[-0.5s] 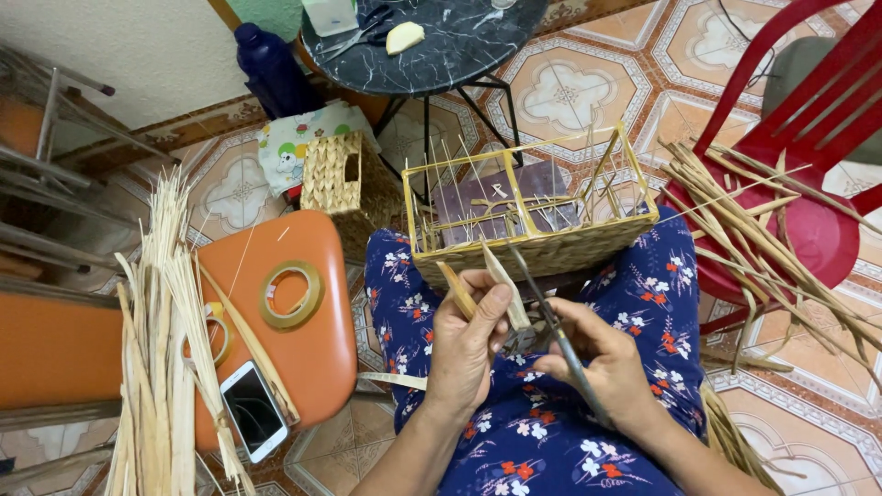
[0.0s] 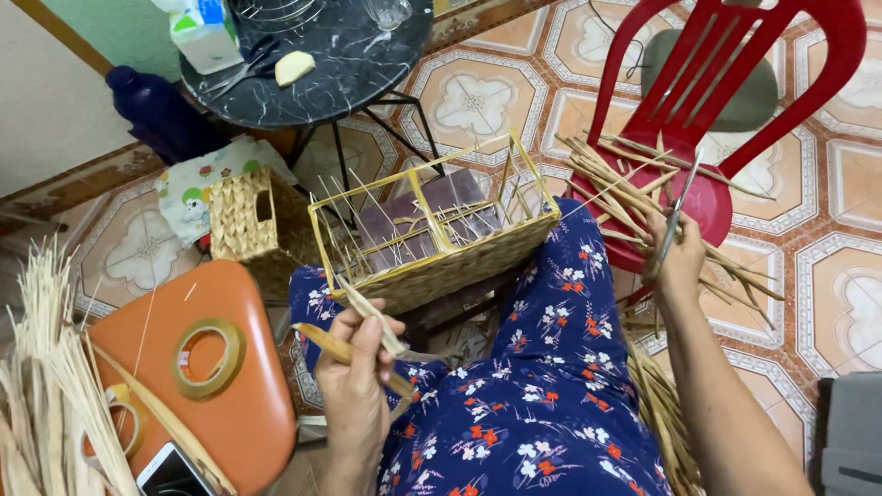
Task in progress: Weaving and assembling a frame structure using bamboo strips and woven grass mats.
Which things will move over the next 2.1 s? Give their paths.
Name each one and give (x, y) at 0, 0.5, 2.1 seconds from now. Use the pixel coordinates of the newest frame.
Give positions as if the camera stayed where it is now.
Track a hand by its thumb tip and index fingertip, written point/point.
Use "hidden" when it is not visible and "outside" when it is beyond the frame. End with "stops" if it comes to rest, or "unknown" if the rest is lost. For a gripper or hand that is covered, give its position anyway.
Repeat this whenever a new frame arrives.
metal scissors: (675, 218) (645, 211) (574, 253)
flat dried grass strip: (389, 344) (421, 329) (483, 362)
left hand: (373, 322)/(380, 308) (410, 313)/(418, 309) (403, 407)/(408, 394)
right hand: (654, 214)/(661, 211) (631, 242)/(655, 221) unknown

